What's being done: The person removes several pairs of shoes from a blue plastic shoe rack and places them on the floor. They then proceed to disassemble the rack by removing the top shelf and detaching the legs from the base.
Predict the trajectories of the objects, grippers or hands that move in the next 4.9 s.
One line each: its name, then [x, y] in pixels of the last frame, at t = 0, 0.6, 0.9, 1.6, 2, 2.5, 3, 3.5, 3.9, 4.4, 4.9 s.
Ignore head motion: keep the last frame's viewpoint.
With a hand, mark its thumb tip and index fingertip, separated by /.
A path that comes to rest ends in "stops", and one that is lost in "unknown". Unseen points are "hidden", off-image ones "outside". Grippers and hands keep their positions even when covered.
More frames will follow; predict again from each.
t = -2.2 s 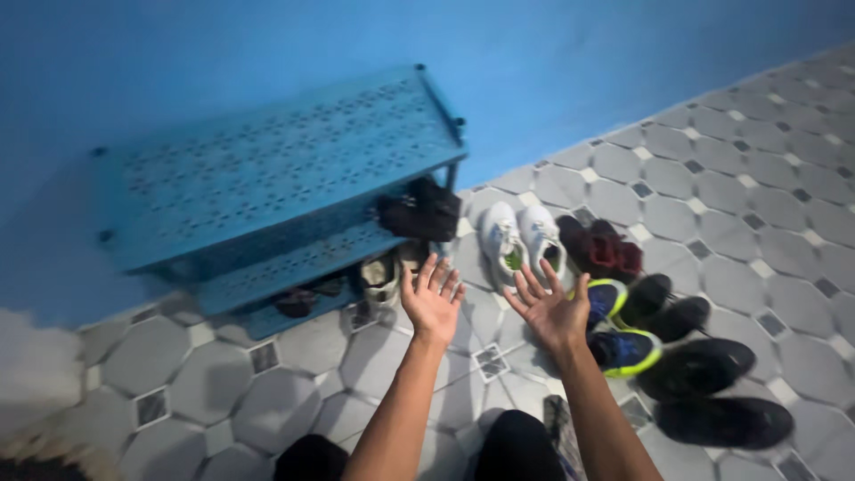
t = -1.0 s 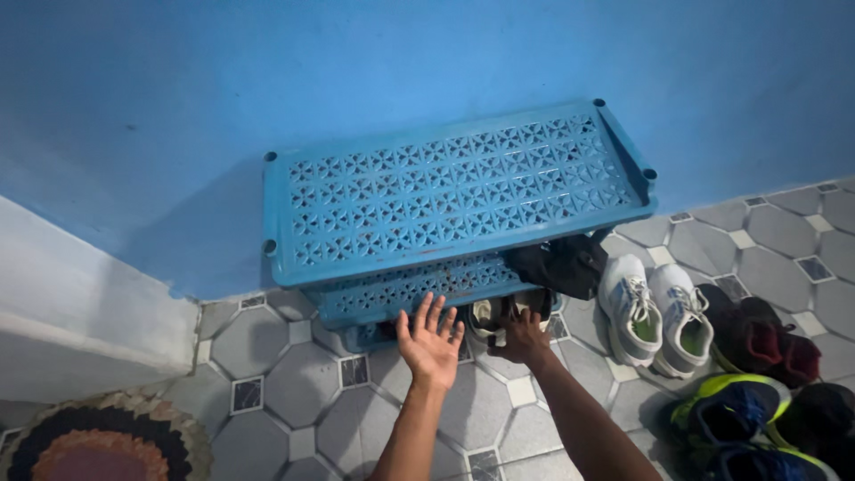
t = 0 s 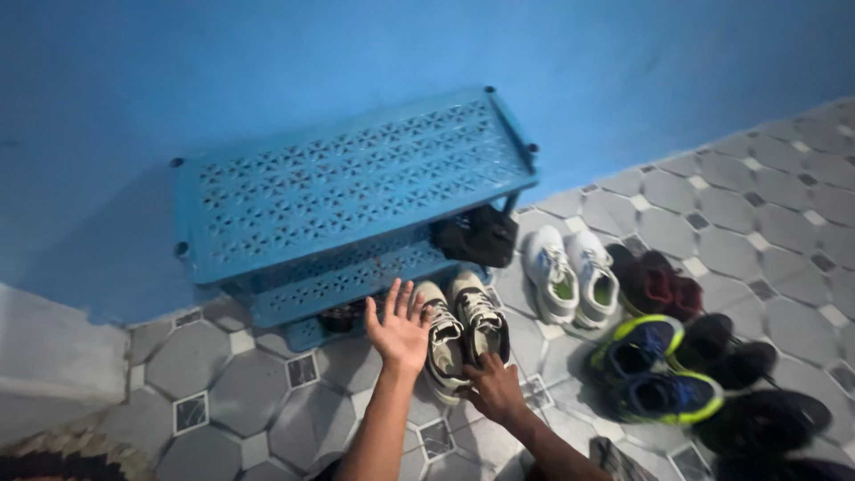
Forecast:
pair of cream and black sneakers: [462, 331] [625, 355] [767, 406] outside outside outside outside outside stops
left hand: [368, 299]/[398, 280] [513, 320]/[541, 311] [606, 336]/[637, 332] [784, 423]/[820, 434] [802, 443]/[837, 458] [797, 447]/[826, 463] [778, 436]/[805, 450] [743, 394]/[774, 400] [609, 332]/[636, 325] [449, 317]/[473, 301] [384, 320]/[409, 304]
right hand: [459, 397]/[465, 375] [603, 420]/[617, 401] [722, 450]/[744, 439] outside outside outside outside outside [814, 393]/[758, 379] [558, 310]/[557, 302] [485, 264]/[517, 235]

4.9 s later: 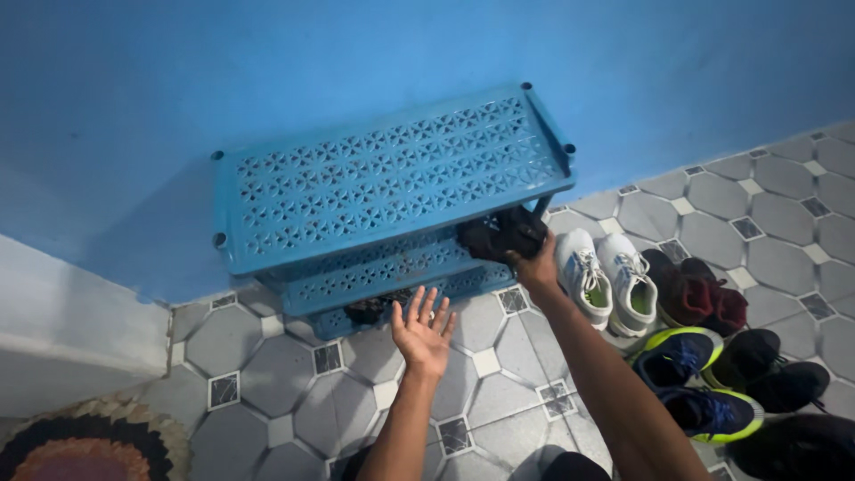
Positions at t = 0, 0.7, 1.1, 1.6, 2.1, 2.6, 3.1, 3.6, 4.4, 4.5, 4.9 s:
black socks: [504, 234] [576, 304] [746, 396] outside outside outside outside stops
left hand: [394, 303]/[422, 288] [499, 302]/[509, 306] [603, 317]/[635, 320] [784, 404]/[825, 419] [841, 457]/outside [804, 434]/[837, 452] [706, 359]/[741, 362] [523, 293]/[554, 283] [313, 316]/[339, 296] [312, 318]/[333, 298] [312, 326]/[333, 308]
right hand: [506, 251]/[544, 223] [594, 303]/[585, 293] [778, 402]/[771, 390] outside outside outside outside [666, 339]/[630, 328] [420, 282]/[402, 283] [401, 292]/[398, 289] [371, 313]/[379, 284]

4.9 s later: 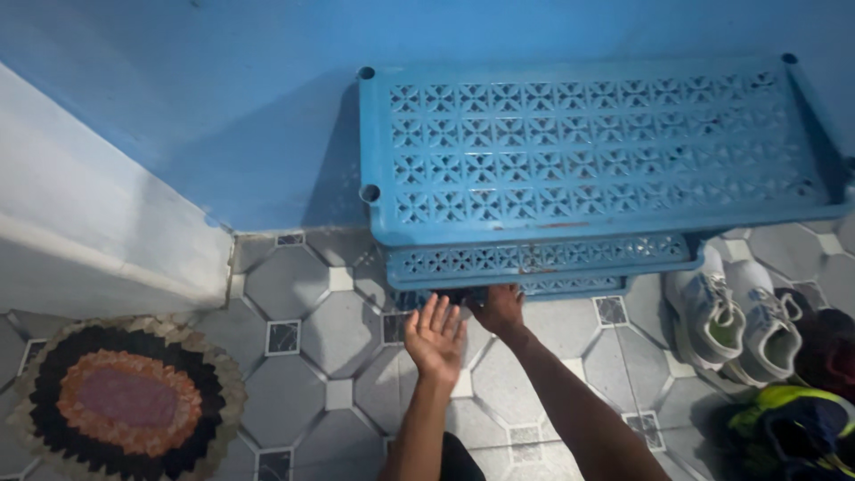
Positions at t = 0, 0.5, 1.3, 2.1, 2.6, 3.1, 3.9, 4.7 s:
dark patterned socks: [461, 297] [461, 299] [593, 360] outside outside outside outside outside
left hand: [413, 314]/[435, 296] [407, 312]/[431, 298] [511, 338]/[537, 322] [788, 431]/[824, 428] [797, 440]/[824, 433] [764, 429]/[787, 421] outside outside
right hand: [469, 306]/[482, 275] [457, 293]/[470, 270] [652, 364]/[635, 357] outside outside outside outside outside

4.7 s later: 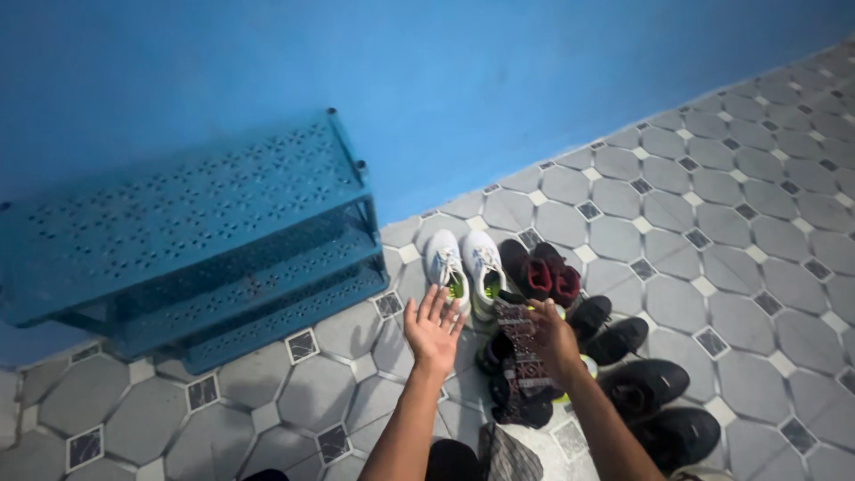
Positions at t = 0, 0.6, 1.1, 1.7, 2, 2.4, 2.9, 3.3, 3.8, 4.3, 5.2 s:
dark patterned socks: [524, 358] [489, 342] stops
blue plastic shoe rack: [200, 240] [200, 240] [200, 240] [200, 240] [200, 240] [200, 240] [200, 240] [200, 240] [200, 240] [211, 229] [257, 257]
left hand: [411, 300]/[436, 286] [287, 291]/[315, 269] [129, 296]/[172, 270] outside outside outside outside outside outside [6, 357]/[10, 342] [60, 373]/[12, 353]
right hand: [552, 304]/[530, 305] [461, 277]/[444, 276] [310, 247]/[309, 242] [43, 275]/[64, 257] outside outside outside outside outside outside [149, 427]/[112, 417]

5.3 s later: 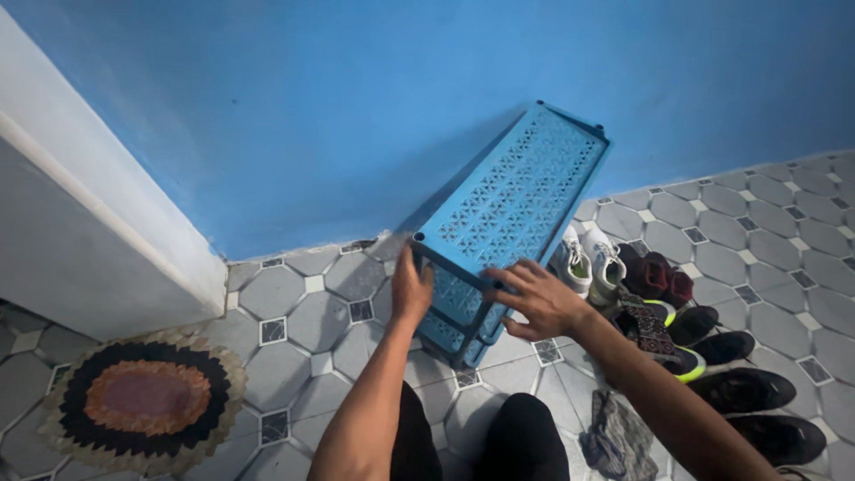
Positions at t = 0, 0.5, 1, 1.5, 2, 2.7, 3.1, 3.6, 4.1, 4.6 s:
blue plastic shoe rack: [510, 223] [518, 230] [515, 230] [512, 228] [514, 226] [499, 217] [486, 220] [473, 214] [467, 237] [461, 244]
left hand: [431, 259]/[410, 238] [418, 262]/[415, 246] [417, 272]/[413, 251] [410, 263]/[407, 247] [408, 257]/[404, 243] [377, 237]/[383, 218] [367, 226]/[367, 211] [374, 218]/[375, 237] [339, 181]/[333, 200] [517, 182]/[504, 158]
right hand: [506, 318]/[488, 295] [429, 267]/[414, 234] [421, 272]/[407, 253] [429, 251]/[408, 235] [438, 254]/[415, 238] [404, 264]/[384, 223] [538, 208]/[567, 201] [526, 219]/[521, 223] [484, 260]/[482, 262] [513, 285]/[507, 282]

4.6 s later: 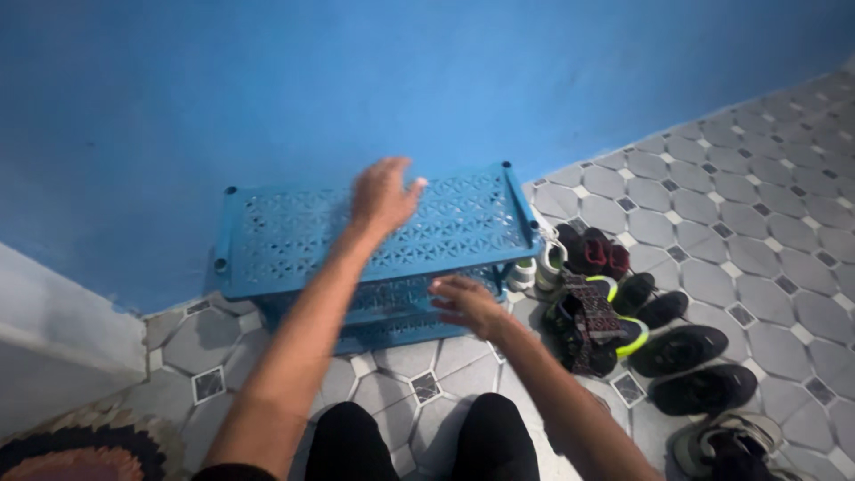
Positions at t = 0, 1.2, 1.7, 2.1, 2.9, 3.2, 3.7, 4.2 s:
blue plastic shoe rack: [381, 254] [382, 247] [379, 245] [361, 248] [375, 241] [384, 241] [381, 237] [377, 238]
left hand: [423, 183]/[406, 159] [524, 261]/[545, 228] [530, 251]/[540, 237] [512, 275]/[520, 267] [494, 301]/[509, 288] [505, 332]/[496, 319] [517, 287]/[510, 282] [519, 293]/[517, 285]
right hand: [439, 287]/[435, 284] [531, 255]/[538, 227] [526, 258]/[529, 238] [526, 281]/[512, 267] [529, 262]/[510, 266] [527, 259]/[520, 275] [523, 255]/[522, 269] [526, 251]/[526, 269]

